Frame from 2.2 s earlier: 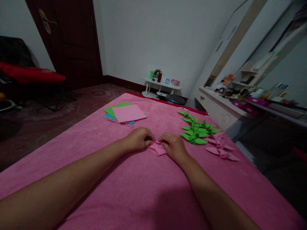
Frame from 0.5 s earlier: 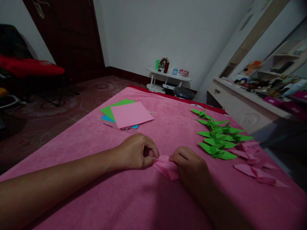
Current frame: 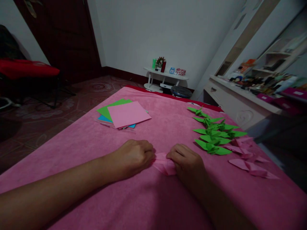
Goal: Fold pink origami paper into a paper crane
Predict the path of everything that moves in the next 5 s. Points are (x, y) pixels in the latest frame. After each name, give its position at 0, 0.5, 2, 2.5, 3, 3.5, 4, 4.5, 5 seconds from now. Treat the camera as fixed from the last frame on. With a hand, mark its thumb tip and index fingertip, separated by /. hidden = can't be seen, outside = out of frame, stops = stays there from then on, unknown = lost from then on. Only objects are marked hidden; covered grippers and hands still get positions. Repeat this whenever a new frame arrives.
partly folded pink origami paper: (165, 164) (164, 164) (163, 164) (164, 164) (165, 164) (162, 165) (162, 173) (160, 175) (160, 178)
right hand: (174, 156)/(169, 161) (173, 155)/(168, 159) (170, 156)/(165, 157) (174, 158)/(169, 161) (173, 156)/(168, 155) (170, 160)/(170, 160) (168, 161)/(172, 159) (165, 166)/(167, 156) (162, 167)/(162, 166)

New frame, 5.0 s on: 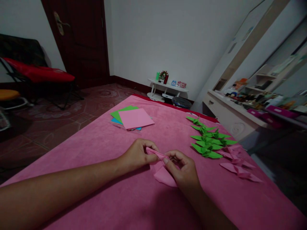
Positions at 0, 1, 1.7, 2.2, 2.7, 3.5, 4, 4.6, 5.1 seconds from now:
partly folded pink origami paper: (162, 168) (166, 165) (169, 157) (167, 155) (167, 156) (167, 154) (160, 136) (164, 140) (168, 144)
left hand: (159, 158)/(159, 158) (158, 143)/(161, 137) (162, 151)/(162, 152) (163, 156)/(164, 151) (163, 161)/(163, 156) (163, 160)/(165, 149) (156, 145)/(153, 146) (163, 152)/(164, 149) (161, 144)/(162, 139)
right hand: (164, 159)/(164, 159) (169, 156)/(172, 160) (165, 160)/(156, 164) (169, 154)/(169, 153) (171, 156)/(171, 156) (171, 151)/(166, 145) (169, 152)/(167, 152) (168, 149)/(170, 152) (174, 149)/(180, 157)

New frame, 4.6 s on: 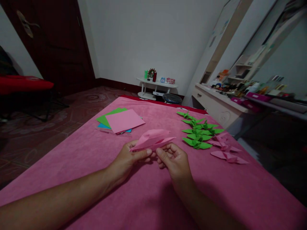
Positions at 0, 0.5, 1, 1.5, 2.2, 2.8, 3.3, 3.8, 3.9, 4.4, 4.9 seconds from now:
partly folded pink origami paper: (153, 139) (157, 143) (155, 173) (156, 158) (155, 160) (157, 170) (157, 177) (155, 179) (156, 179) (158, 182) (158, 183)
left hand: (152, 151)/(154, 148) (149, 144)/(152, 138) (158, 159)/(155, 156) (152, 154)/(151, 153) (152, 156)/(151, 156) (153, 159)/(152, 158) (153, 162)/(152, 159) (153, 164)/(149, 156) (154, 165)/(151, 155) (149, 159)/(153, 158) (150, 160)/(153, 161)
right hand: (157, 148)/(160, 151) (163, 147)/(169, 154) (162, 166)/(166, 168) (159, 156)/(155, 153) (160, 157)/(157, 160) (160, 157)/(157, 162) (160, 159)/(156, 164) (159, 163)/(155, 168) (159, 165)/(155, 169) (160, 165)/(158, 172) (160, 165)/(157, 171)

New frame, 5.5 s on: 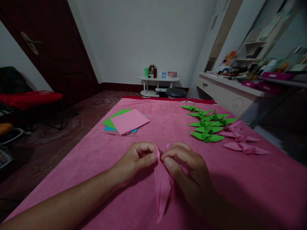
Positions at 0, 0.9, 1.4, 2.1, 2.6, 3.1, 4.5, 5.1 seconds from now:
partly folded pink origami paper: (163, 181) (163, 180) (164, 173) (170, 165) (177, 177) (175, 176) (169, 175) (168, 177)
left hand: (158, 156)/(157, 161) (160, 161)/(158, 162) (158, 157)/(157, 157) (166, 150)/(165, 149) (174, 154)/(169, 153) (169, 157)/(165, 155) (168, 152)/(167, 153) (164, 148)/(164, 153)
right hand: (166, 160)/(164, 166) (162, 155)/(165, 161) (165, 156)/(165, 157) (169, 147)/(168, 150) (179, 150)/(179, 157) (174, 156)/(172, 158) (170, 152)/(170, 156) (167, 152)/(167, 155)

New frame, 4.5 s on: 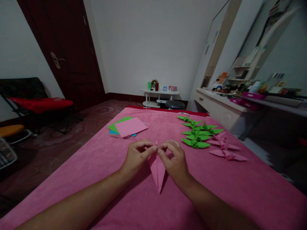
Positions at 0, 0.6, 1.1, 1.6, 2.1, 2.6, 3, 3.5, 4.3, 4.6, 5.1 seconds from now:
partly folded pink origami paper: (157, 166) (156, 168) (154, 172) (157, 153) (162, 148) (152, 145) (144, 142) (146, 147) (151, 151) (160, 142) (155, 150)
left hand: (157, 148)/(157, 150) (155, 145)/(155, 150) (157, 148)/(157, 151) (141, 135)/(148, 140) (154, 143)/(158, 155) unknown
right hand: (159, 149)/(159, 152) (158, 150)/(157, 152) (158, 152)/(158, 156) (165, 142)/(166, 145) (173, 139)/(175, 141) (178, 140)/(172, 137) (162, 142)/(158, 141) (160, 150)/(158, 139) (154, 149)/(157, 149) (164, 142)/(167, 144) (159, 146)/(164, 144)

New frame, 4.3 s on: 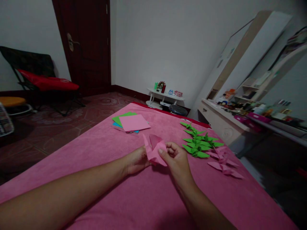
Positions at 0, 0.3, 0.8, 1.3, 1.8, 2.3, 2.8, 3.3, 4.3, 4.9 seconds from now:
partly folded pink origami paper: (155, 150) (165, 144) (159, 150) (155, 152) (155, 154) (154, 152) (152, 152) (153, 154) stops
left hand: (159, 149)/(165, 150) (155, 141)/(161, 139) (161, 148)/(159, 150) (159, 148)/(158, 150) (158, 151)/(156, 152) (158, 150)/(155, 151) (157, 152)/(154, 152) (156, 149)/(153, 150) (150, 145)/(153, 147) (151, 145)/(154, 148)
right hand: (160, 149)/(161, 149) (169, 144)/(171, 147) (163, 147)/(168, 146) (161, 150)/(162, 147) (163, 152)/(162, 152) (163, 150)/(163, 150) (160, 153)/(159, 153) (162, 153)/(160, 147) (161, 156)/(156, 149) (161, 155)/(156, 150)

